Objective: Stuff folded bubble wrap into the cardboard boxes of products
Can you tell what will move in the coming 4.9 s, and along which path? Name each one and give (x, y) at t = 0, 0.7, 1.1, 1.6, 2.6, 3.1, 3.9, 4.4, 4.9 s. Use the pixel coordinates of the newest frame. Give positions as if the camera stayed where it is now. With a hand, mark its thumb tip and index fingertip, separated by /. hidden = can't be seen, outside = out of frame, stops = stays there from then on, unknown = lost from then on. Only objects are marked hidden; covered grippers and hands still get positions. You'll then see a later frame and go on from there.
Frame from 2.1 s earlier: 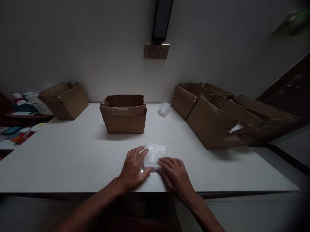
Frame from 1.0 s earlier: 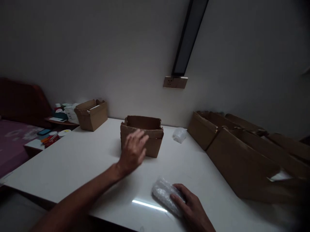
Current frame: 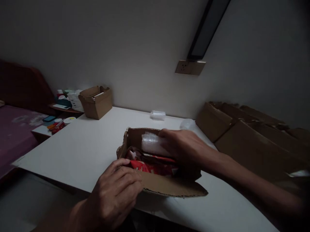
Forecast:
cardboard box with red snack packets: (157, 164) (154, 162) (150, 162) (150, 159) (191, 161) (202, 131) (204, 121) stops
cardboard box with white product carton: (96, 102) (96, 102) (96, 102) (96, 102) (96, 102) (96, 102) (96, 102) (100, 102) (127, 128)
folded bubble wrap: (155, 144) (150, 153) (155, 155) (155, 155) (155, 155) hidden hidden hidden hidden
small bubble wrap piece: (188, 125) (188, 125) (188, 125) (170, 125) (163, 123) stops
left hand: (133, 188)/(145, 188) (128, 187)/(139, 185) (136, 174)/(131, 154) (132, 156)/(134, 145) (161, 162)/(161, 150) (182, 140)/(182, 131) (185, 175)/(187, 168) (106, 96)/(102, 93) (116, 129)/(120, 130)
right hand: (165, 143)/(160, 139) (163, 162)/(156, 157) (201, 138)/(203, 130) (173, 120)/(175, 117) (203, 189)/(209, 170) (206, 156)/(212, 145) (199, 148)/(199, 148) (162, 156)/(161, 147) (166, 154)/(166, 146)

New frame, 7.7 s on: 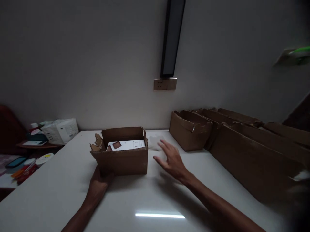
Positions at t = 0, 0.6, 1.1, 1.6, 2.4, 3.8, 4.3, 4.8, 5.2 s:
cardboard box with white product carton: (121, 152) (119, 153) (119, 160) (119, 160) (119, 160) (119, 160) (122, 155) (119, 156) (115, 154)
long bubble wrap strip: (155, 142) (155, 142) (183, 203) (178, 222) (175, 220) outside (173, 184) (120, 132) (118, 135)
left hand: (111, 169)/(106, 161) (106, 172)/(97, 160) (113, 202)/(102, 181) outside/(159, 209) outside/(172, 224) outside/(153, 200) (101, 160)/(101, 145) (97, 168)/(103, 161) (97, 166)/(103, 160)
right hand: (152, 156)/(153, 144) (198, 174)/(195, 166) (196, 211)/(192, 213) outside/(202, 230) outside outside/(181, 216) (175, 198)/(170, 185) (118, 132)/(116, 132) (101, 145)/(105, 146)

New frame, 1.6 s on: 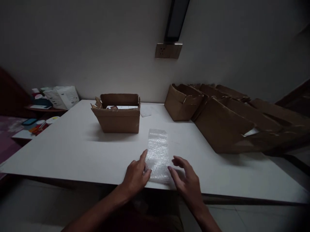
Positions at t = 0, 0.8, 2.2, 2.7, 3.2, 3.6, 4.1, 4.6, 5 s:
long bubble wrap strip: (158, 157) (156, 156) (156, 168) (160, 139) (120, 101) (118, 103) (115, 106) (113, 109) (194, 106)
left hand: (148, 169)/(147, 151) (152, 171)/(153, 156) (148, 165)/(143, 146) (104, 115)/(103, 102) (102, 121)/(106, 117) (101, 120)/(105, 116) (98, 119)/(92, 109) (104, 121)/(99, 112) (106, 120)/(100, 112)
right hand: (170, 168)/(172, 159) (164, 174)/(157, 169) (162, 168)/(160, 154) (156, 137)/(155, 134) (118, 96)/(116, 97) (104, 107)/(107, 109) (106, 106)/(100, 111) (109, 103)/(99, 102) (142, 117)/(145, 111)

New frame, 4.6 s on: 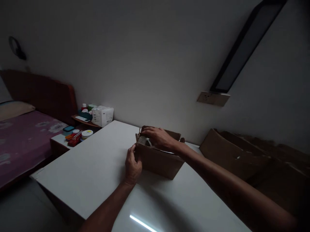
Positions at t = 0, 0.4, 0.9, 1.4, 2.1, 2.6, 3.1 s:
cardboard box with white product carton: (160, 153) (159, 154) (206, 206) outside (288, 212) stops
long bubble wrap strip: (143, 140) (248, 168) stops
small bubble wrap piece: (183, 155) (183, 155) (183, 155) (183, 155) (183, 155) (174, 144) (173, 144)
left hand: (138, 155)/(136, 145) (140, 155)/(136, 144) (178, 201)/(173, 181) (233, 203)/(222, 185) (222, 212)/(223, 197) (179, 155)/(174, 151) (178, 165)/(177, 160)
right hand: (151, 139)/(141, 135) (187, 167)/(187, 158) outside/(243, 226) outside outside unknown

